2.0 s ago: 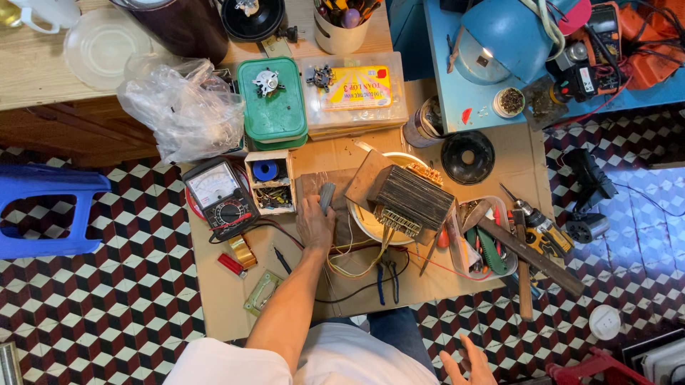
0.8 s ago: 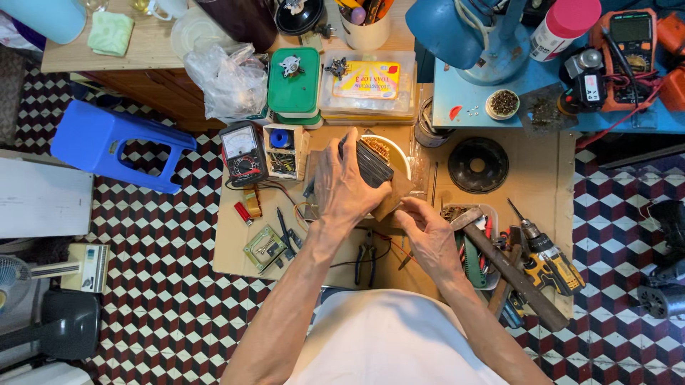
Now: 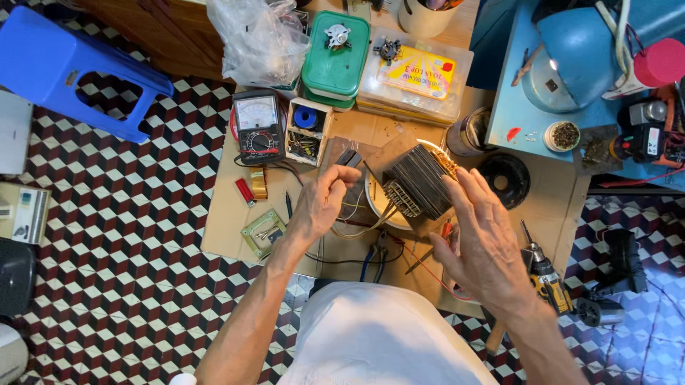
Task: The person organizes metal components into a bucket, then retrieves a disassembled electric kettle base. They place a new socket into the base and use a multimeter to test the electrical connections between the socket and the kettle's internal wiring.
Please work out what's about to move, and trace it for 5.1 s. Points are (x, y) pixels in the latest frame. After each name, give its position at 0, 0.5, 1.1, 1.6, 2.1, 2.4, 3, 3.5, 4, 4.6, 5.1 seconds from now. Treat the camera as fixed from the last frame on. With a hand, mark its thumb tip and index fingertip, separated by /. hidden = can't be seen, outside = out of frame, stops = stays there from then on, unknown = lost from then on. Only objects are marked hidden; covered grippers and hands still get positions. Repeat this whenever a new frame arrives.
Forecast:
transformer with yellow wires: (417, 184) (408, 177) (427, 200) (484, 248) (448, 239) (431, 209) (398, 175) (389, 181) (390, 187) (390, 192) (403, 184)
small brown wooden board: (390, 166) (390, 166) (402, 171) (314, 225) (289, 238) stops
left hand: (340, 180)/(354, 174) (394, 259)/(395, 253) (425, 236)/(426, 247) (299, 275)/(308, 268) (269, 275)/(265, 276) (351, 225)/(374, 221) (353, 193)/(351, 185) (374, 137)/(373, 124) (309, 163)/(311, 142) (344, 194)/(324, 165) (345, 182)/(333, 161)
right hand: (432, 238)/(451, 177) (436, 226)/(366, 166) (446, 240)/(403, 179) (483, 289)/(497, 213) (439, 280)/(459, 199) (415, 242)/(460, 175) (382, 196)/(412, 149) (381, 203)/(403, 162) (386, 206)/(399, 164) (389, 208)/(397, 168) (401, 203)/(412, 186)

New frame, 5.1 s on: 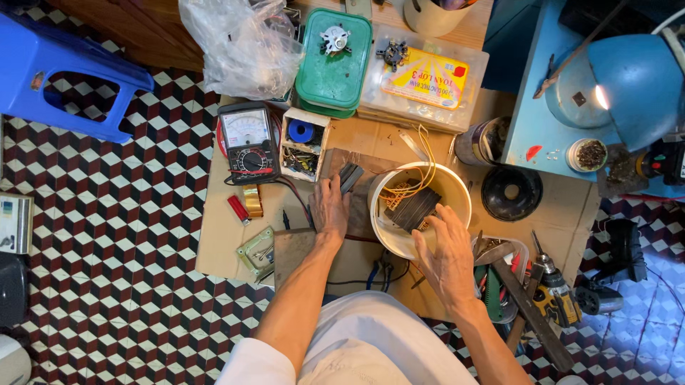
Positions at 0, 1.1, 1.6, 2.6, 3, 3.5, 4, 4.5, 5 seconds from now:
stack of dark metal strips: (349, 178) (350, 169) (352, 176) (354, 271) (328, 288) (271, 298) (258, 283) (344, 255) (454, 261)
left hand: (348, 197)/(335, 175) (348, 195)/(342, 177) (354, 195)/(348, 180) (359, 278)/(359, 255) (334, 288)/(334, 271) (282, 304)/(282, 292) (267, 288)/(269, 277) (347, 262)/(344, 248) (450, 274)/(435, 244)
right hand: (416, 235)/(429, 218) (416, 161)/(422, 149) (423, 157)/(430, 149) (379, 277)/(378, 271) (349, 289)/(358, 285) (322, 212)/(329, 194) (318, 196)/(319, 191) (371, 259)/(374, 255) (476, 285)/(480, 251)

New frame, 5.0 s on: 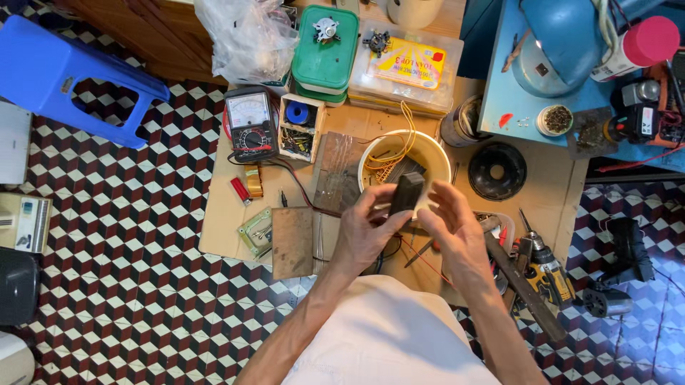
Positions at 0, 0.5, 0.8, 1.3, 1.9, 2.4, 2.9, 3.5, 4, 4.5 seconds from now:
small brown wooden board: (292, 242) (292, 242) (292, 242) (292, 242) (292, 242) (292, 242) (292, 242) (292, 242) (324, 223) (347, 203)
stack of dark metal strips: (406, 197) (415, 176) (413, 177) (412, 171) (417, 178) stops
brass-colored metal transformer cover: (257, 232) (257, 232) (257, 232) (257, 232) (257, 232) (257, 232) (257, 232) (257, 232) (267, 223) (270, 227)
left hand: (407, 215)/(395, 192) (414, 182)/(411, 167) (404, 181)/(410, 165) (407, 184)/(413, 163) (411, 189)/(399, 178) (416, 182)/(394, 170) (346, 260)/(344, 247) (274, 247)/(252, 211) (274, 249)/(258, 211) (280, 232)/(257, 212)
right hand: (424, 216)/(431, 191) (415, 172)/(429, 165) (409, 184)/(427, 160) (411, 179)/(417, 159) (470, 216)/(484, 200) (461, 243)/(471, 226) (434, 249)/(435, 234) (302, 265)/(333, 234) (317, 250)/(342, 209) (312, 240)/(313, 231)

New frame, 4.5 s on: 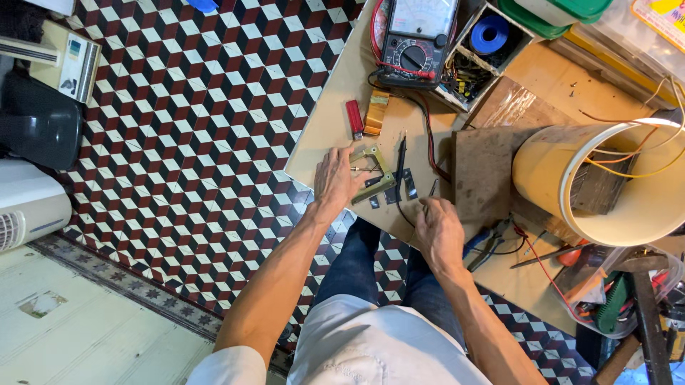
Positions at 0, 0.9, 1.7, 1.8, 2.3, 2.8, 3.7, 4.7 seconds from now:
cream plastic bucket: (608, 182) (608, 182) (608, 182) (608, 182) (608, 182) (608, 182) (608, 182) (635, 193)
brass-colored metal transformer cover: (368, 174) (369, 174) (603, 222) (674, 223) (631, 198) (624, 189) (618, 178) (618, 178)
dark E-shaped metal plates: (393, 189) (461, 168) outside outside outside (677, 221) (628, 197) (628, 197)
left hand: (373, 181)/(354, 147) (356, 169)/(347, 164) (562, 199)/(553, 196) (630, 200)/(608, 195) (613, 180)/(595, 183) (591, 189)/(588, 173) (585, 182)/(604, 174) (681, 148)/outside
right hand: (420, 211)/(424, 200) (460, 185)/(455, 195) outside/(683, 366) outside outside outside/(655, 248) (679, 266)/outside (673, 227)/(663, 228)

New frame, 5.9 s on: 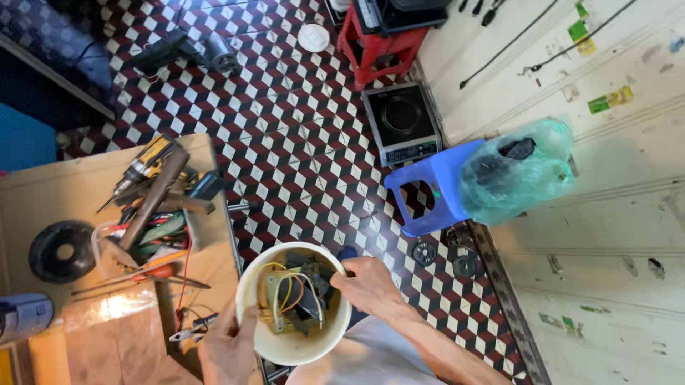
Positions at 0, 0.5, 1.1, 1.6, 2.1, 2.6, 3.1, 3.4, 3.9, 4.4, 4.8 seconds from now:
cream plastic bucket: (293, 304) (368, 249) (413, 176) (397, 189) (468, 162) (532, 131) (510, 126) (495, 123) (495, 123) hidden hidden
green plastic bag with dark contents: (516, 171) (516, 171) (516, 171) (580, 149) (605, 228) (636, 183) (614, 111) (568, 129) (488, 149) hidden hidden
left hand: (253, 308)/(246, 291) (339, 248)/(338, 255) (384, 182)/(389, 175) (374, 198)/(373, 184) (442, 168)/(443, 159) (502, 135)/(504, 118) (506, 144)/(506, 117) (490, 159)/(503, 130) (422, 155)/(423, 148) (364, 94)/(385, 82) (295, 318)/(268, 313)
right hand: (338, 278)/(343, 287) (408, 232)/(409, 235) (450, 160)/(449, 160) (559, 188)/(571, 143) (650, 269)/(649, 265) outside (561, 154)/(566, 136) (512, 179)/(519, 162) (457, 176)/(466, 164) (429, 105)/(408, 60) (286, 286)/(237, 315)

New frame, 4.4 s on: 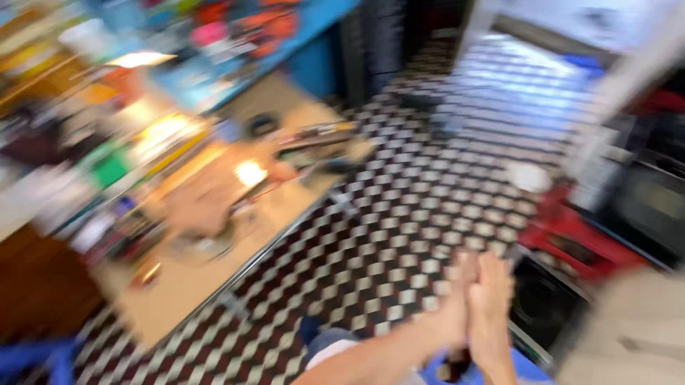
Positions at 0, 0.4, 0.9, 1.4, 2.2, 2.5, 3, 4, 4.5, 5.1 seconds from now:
small brown wooden board: (201, 217) (201, 217) (201, 217) (201, 217) (183, 331) (164, 329) outside outside stops
open purple tin can: (228, 130) (228, 130) (228, 130) (228, 130) (141, 236) (132, 270) stops
left hand: (471, 263)/(499, 270) (320, 346)/(313, 324) (187, 377)/(196, 373) (165, 357)/(170, 357) (150, 340)/(163, 353) (131, 345)/(141, 348) outside outside outside outside
right hand: (499, 286)/(507, 256) (334, 313)/(299, 312) (248, 345)/(243, 357) (177, 214)/(184, 223) (162, 231)/(167, 237) (149, 260)/(161, 267) (190, 267)/(201, 275) unknown

